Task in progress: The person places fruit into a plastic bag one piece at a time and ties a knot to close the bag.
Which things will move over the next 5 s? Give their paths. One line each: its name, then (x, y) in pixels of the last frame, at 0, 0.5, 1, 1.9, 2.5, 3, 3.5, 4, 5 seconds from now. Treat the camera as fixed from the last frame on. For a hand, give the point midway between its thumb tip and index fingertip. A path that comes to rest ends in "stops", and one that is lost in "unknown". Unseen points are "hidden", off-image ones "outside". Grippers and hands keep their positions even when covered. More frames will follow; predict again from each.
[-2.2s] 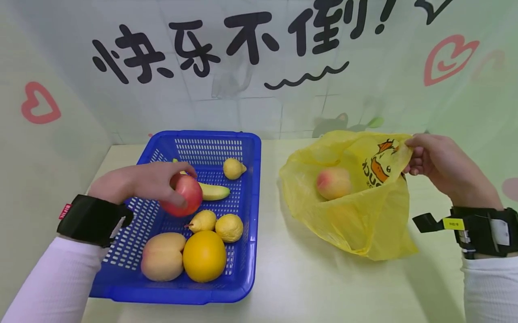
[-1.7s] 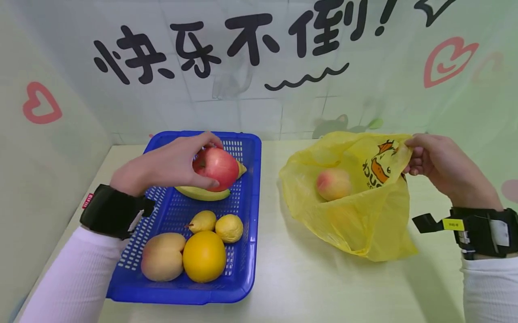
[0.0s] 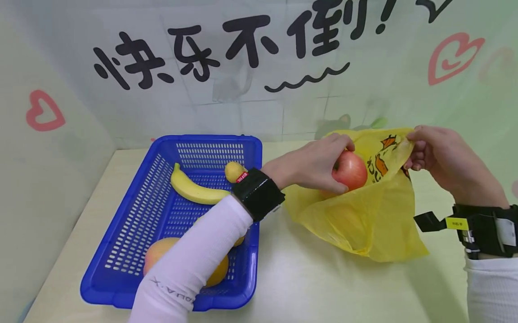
red apple: (349, 171) (363, 173) (369, 175) hidden hidden hidden (362, 187) (354, 194) (354, 194)
left hand: (343, 169) (359, 172) (370, 175) (356, 175) (372, 185) (368, 198) (362, 196) (358, 175) (298, 154)
right hand: (394, 140) (392, 139) (393, 138) (396, 138) (408, 143) stops

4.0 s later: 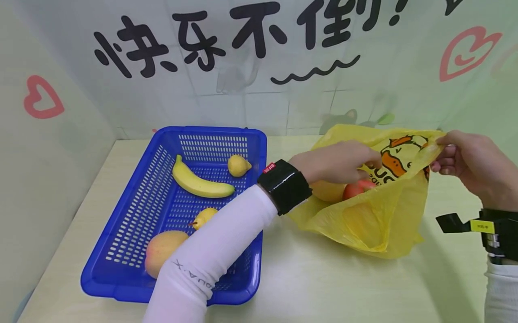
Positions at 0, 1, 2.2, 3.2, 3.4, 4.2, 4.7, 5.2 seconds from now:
orange: (204, 249) (204, 249) (204, 249) (208, 254) (207, 255) (213, 247) (243, 220) (277, 208)
left hand: (366, 173) (305, 150) (234, 226) (217, 260) (214, 263) (224, 253) (248, 225) (284, 213)

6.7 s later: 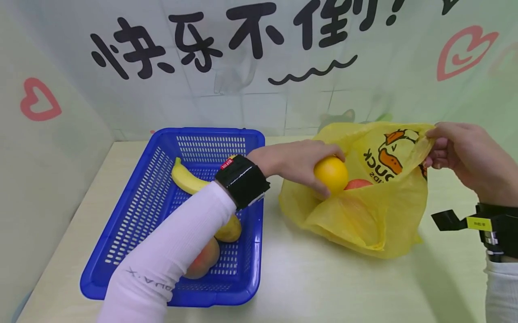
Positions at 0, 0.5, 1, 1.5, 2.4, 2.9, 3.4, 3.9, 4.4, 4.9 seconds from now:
orange: (331, 175) (339, 158) (341, 155) (335, 146) (328, 151) (328, 155) (325, 160) (322, 163) (314, 163) (314, 163)
left hand: (330, 177) (337, 162) (337, 155) (332, 145) (325, 151) (324, 154) (319, 155) (322, 155) (335, 160) (306, 146)
right hand: (410, 136) (409, 137) (403, 138) (398, 140) (392, 139) (390, 141) (386, 142) (389, 142) (394, 141) (395, 139)

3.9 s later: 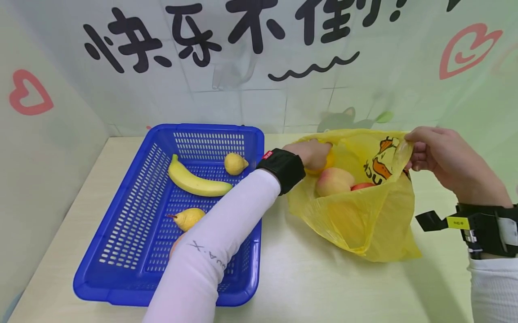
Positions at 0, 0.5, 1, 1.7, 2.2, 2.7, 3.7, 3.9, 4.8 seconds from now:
peach: (175, 248) (175, 248) (175, 248) (175, 248) (175, 248) (191, 258) (193, 262) (193, 257) (242, 195)
left hand: (322, 153) (335, 158) (308, 145) (233, 196) (214, 241) (210, 260) (199, 264) (202, 259) (250, 194)
right hand: (391, 141) (396, 140) (397, 138) (397, 138) (397, 138) (398, 138) (403, 139) stops

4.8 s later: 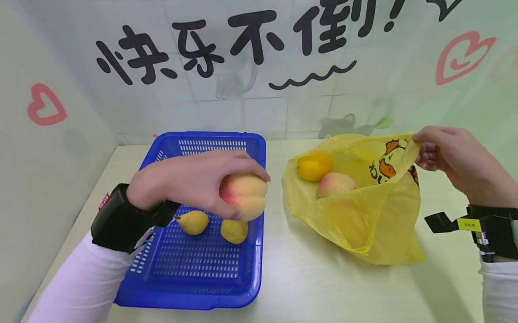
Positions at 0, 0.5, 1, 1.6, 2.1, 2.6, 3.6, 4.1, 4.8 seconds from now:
peach: (243, 196) (277, 180) (313, 164) (343, 164) (358, 162) (363, 155) (366, 153) (364, 153) (360, 163)
left hand: (252, 197) (283, 182) (317, 167) (344, 164) (357, 162) (363, 158) (364, 149) (360, 155) (359, 164)

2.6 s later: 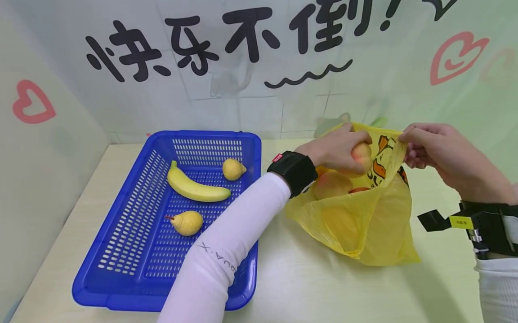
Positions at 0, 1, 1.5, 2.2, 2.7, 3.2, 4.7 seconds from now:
peach: (359, 155) (362, 153) (360, 153) (356, 163) (355, 163) (348, 158) (348, 158)
left hand: (359, 157) (360, 149) (356, 155) (354, 163) (352, 165) (355, 163) (200, 183)
right hand: (390, 142) (392, 140) (391, 140) (391, 139) (394, 137) (396, 136) (400, 138)

